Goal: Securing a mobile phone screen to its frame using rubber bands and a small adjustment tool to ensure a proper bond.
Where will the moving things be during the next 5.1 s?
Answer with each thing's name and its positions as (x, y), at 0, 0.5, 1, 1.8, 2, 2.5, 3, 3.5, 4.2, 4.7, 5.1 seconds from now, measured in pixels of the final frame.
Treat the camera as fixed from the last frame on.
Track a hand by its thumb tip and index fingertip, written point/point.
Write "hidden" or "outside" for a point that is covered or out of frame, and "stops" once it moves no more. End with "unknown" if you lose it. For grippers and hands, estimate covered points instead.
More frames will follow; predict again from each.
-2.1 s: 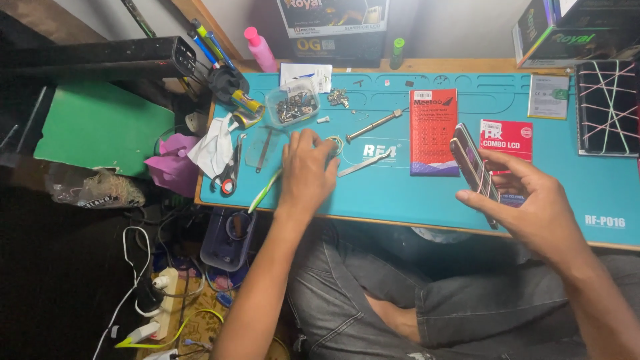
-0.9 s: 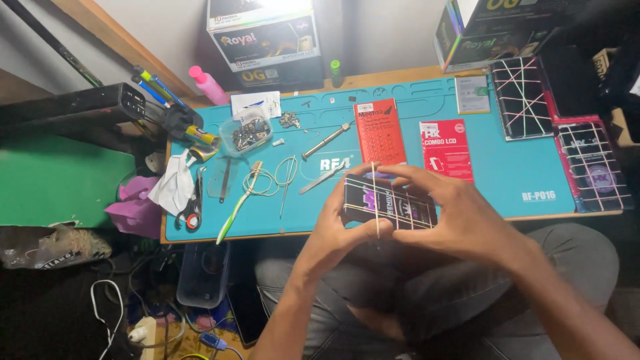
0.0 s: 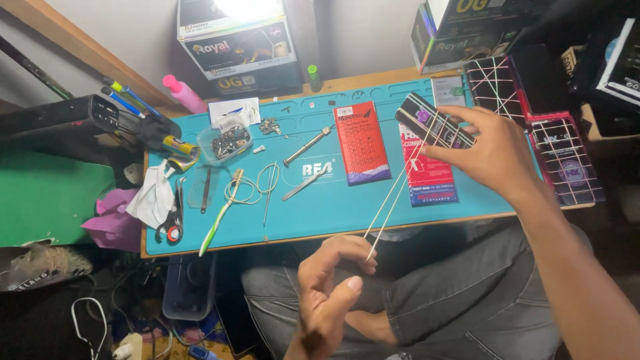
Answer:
black phone wrapped in rubber bands: (436, 125) (408, 207) (410, 170) (402, 231) (397, 204) (420, 185) (395, 176) (389, 209) (394, 184) (396, 184) (390, 177)
pale rubber band: (395, 196) (351, 195) (386, 184) (341, 185) (364, 196) (370, 189) (343, 188) hidden hidden hidden hidden
left hand: (360, 280)/(374, 266) (264, 205)/(303, 171) (374, 250)/(384, 204) (284, 188)/(343, 163) (351, 219)/(368, 192) (343, 229)/(358, 220) (345, 183)/(336, 155) (354, 211)/(362, 187) (364, 192)/(359, 173) (346, 164)/(364, 160) (352, 150)/(365, 153)
right hand: (423, 152)/(437, 110) (431, 252)/(400, 185) (400, 201)/(404, 150) (415, 272)/(382, 207) (399, 238)/(389, 182) (422, 197)/(394, 174) (381, 212)/(403, 149) (407, 234)/(376, 182) (389, 217)/(396, 156) (402, 184)/(396, 165) (399, 183)/(395, 163)

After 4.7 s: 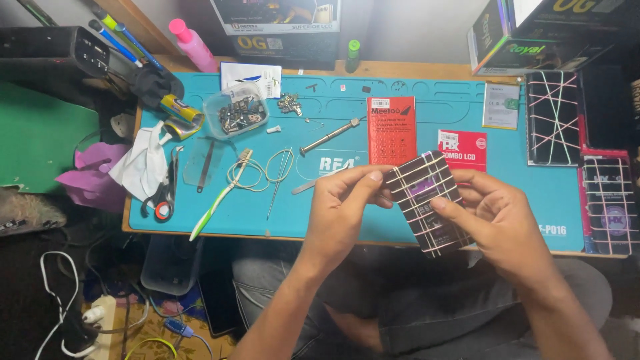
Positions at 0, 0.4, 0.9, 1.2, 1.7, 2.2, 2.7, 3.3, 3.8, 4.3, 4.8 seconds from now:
black phone wrapped in rubber bands: (430, 204) (423, 194) (425, 187) (420, 191) (424, 191) (453, 168) (431, 175) (435, 188) (446, 184) (444, 200) (456, 186)
left hand: (380, 172)/(400, 170) (389, 157)/(402, 162) (396, 151)/(403, 154) (409, 151)/(424, 150) (414, 153)/(424, 156) (415, 162)/(395, 120) (424, 189)/(418, 174) (416, 215)/(415, 196) (431, 209)/(426, 184) (437, 191)/(448, 168) (459, 205)/(451, 177)
right hand: (435, 203)/(430, 178) (429, 200)/(427, 174) (428, 198)/(429, 174) (420, 206)/(421, 184) (420, 203)/(417, 183) (458, 166)/(454, 144) (439, 210)/(480, 153) (452, 207)/(429, 191) (457, 200)/(443, 186) (433, 225)/(450, 193) (435, 203)/(484, 164)

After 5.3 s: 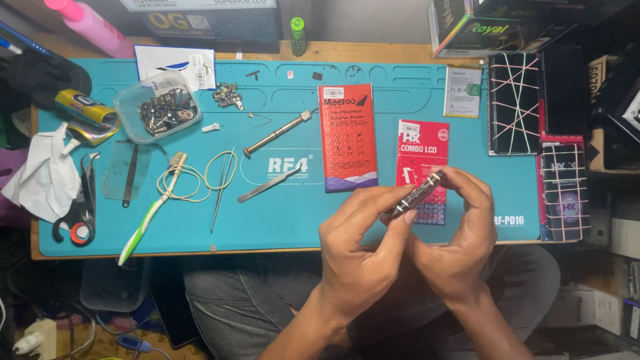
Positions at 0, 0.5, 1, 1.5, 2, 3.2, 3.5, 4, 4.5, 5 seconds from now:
black phone wrapped in rubber bands: (415, 197) (420, 200) (404, 203) (403, 203) (405, 214) (408, 215) (410, 215) (413, 224) (472, 208) (445, 190)
left hand: (410, 209)/(411, 188) (422, 222)/(412, 199) (418, 236)/(390, 206) (416, 235)/(385, 203) (406, 273)/(384, 213) (403, 282)/(389, 228) (404, 282)/(391, 230) (360, 237)/(369, 236) (339, 236)/(347, 232) (326, 246)/(331, 244)
right hand: (399, 210)/(450, 171) (400, 220)/(442, 170) (408, 232)/(384, 176) (407, 232)/(382, 175) (412, 248)/(379, 182) (411, 247)/(381, 184) (413, 247)/(385, 181) (403, 255)/(393, 188) (470, 210)/(488, 150) (413, 200)/(442, 149)

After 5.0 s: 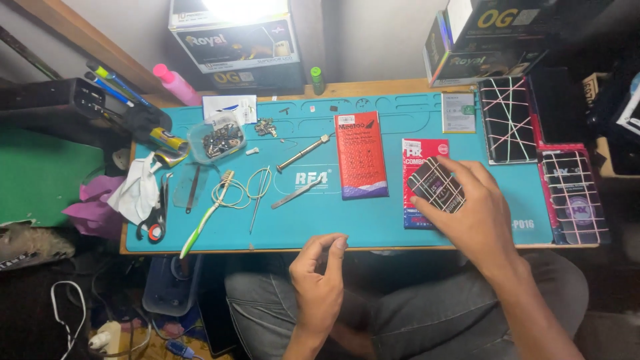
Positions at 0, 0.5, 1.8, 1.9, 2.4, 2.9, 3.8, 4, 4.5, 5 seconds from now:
yellow glue tube with black nozzle: (169, 140) (169, 140) (307, 225) (324, 227) (356, 231) (353, 230) (350, 207) (349, 210) (357, 214) (350, 209)
small white glue cap: hidden hidden (291, 228) (308, 227) (335, 229) (319, 236) (306, 202) stops
left hand: (342, 240)/(346, 240) (283, 216)/(281, 204) (278, 248)/(274, 220) (297, 257)/(296, 233) (322, 243)/(314, 259) (322, 234)/(317, 255) (349, 231)/(342, 214) (345, 233)/(344, 223) (347, 238)/(346, 234) (346, 239)/(344, 231)
right hand: (417, 201)/(440, 158) (420, 212)/(433, 164) (289, 240)/(286, 199) (303, 237)/(302, 218) (329, 240)/(334, 220) (328, 232)/(334, 216) (350, 224)/(363, 179) (351, 226)/(366, 183) (358, 222)/(370, 194) (362, 212)/(362, 204)

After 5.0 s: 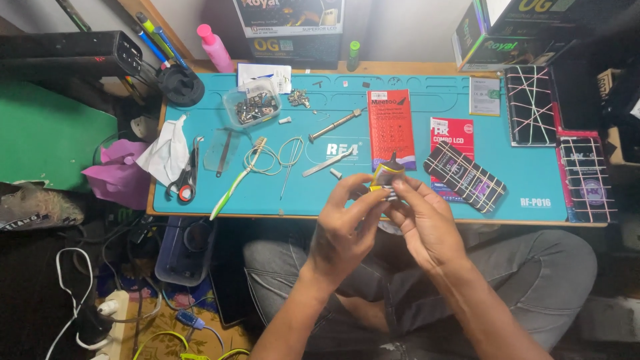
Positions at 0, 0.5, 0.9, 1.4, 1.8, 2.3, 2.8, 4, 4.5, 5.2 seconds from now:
black phone wrapped in rubber bands: (464, 178) (464, 178) (458, 171) (464, 166) (451, 165) (452, 168) stops
yellow glue tube with black nozzle: (386, 177) (369, 181) (356, 178) (389, 166) (408, 160) (409, 158) (408, 159) (411, 165) stops
left hand: (385, 202)/(386, 193) (379, 191)/(373, 173) (363, 184)/(361, 174) (397, 177)/(398, 166) (415, 171)/(408, 150) (415, 168)/(408, 148) (413, 169)/(405, 148) (412, 173)/(408, 156) stops
right hand: (395, 182)/(392, 176) (382, 183)/(377, 180) (426, 183)/(453, 144) (452, 190)/(469, 137) (436, 187)/(445, 141) (430, 191)/(440, 143) stops

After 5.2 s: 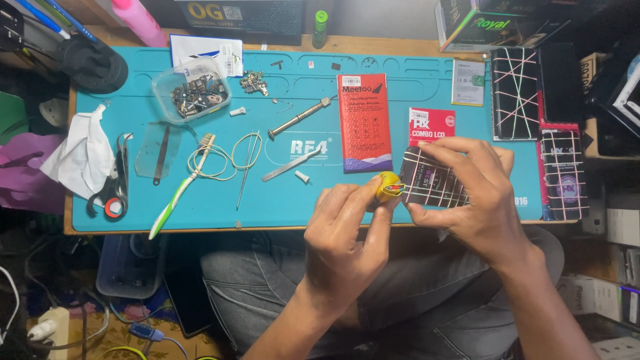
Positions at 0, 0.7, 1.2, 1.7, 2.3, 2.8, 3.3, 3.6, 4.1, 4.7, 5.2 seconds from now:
black phone wrapped in rubber bands: (438, 179) (438, 178) (437, 177) (432, 178) (431, 183) (447, 162) (443, 170) stops
yellow glue tube with black nozzle: (387, 188) (388, 192) (386, 194) (346, 194) (314, 192) (300, 195) (363, 194) (380, 189) (374, 187) (366, 192) (364, 192)
small white glue cap: (302, 177) (302, 177) (302, 177) (302, 177) (302, 177) (302, 177) (302, 177) (302, 177) (315, 179) (325, 196) (325, 198)
left hand: (388, 195)/(383, 177) (389, 199)/(383, 183) (389, 203)/(382, 186) (341, 200)/(356, 187) (299, 195)/(321, 180) (285, 203)/(305, 185) (367, 210)/(352, 187) (271, 178)/(269, 164) (321, 185)/(317, 177) (319, 188)/(323, 206) (317, 190)/(322, 207)
right hand: (406, 200)/(421, 148) (410, 200)/(424, 145) (412, 199)/(428, 144) (418, 206)/(433, 146) (423, 212)/(434, 152) (425, 183)/(430, 134) (383, 191)/(374, 171) (382, 187)/(375, 172) (361, 196)/(362, 163) (351, 205)/(350, 165) (348, 207)/(348, 167)

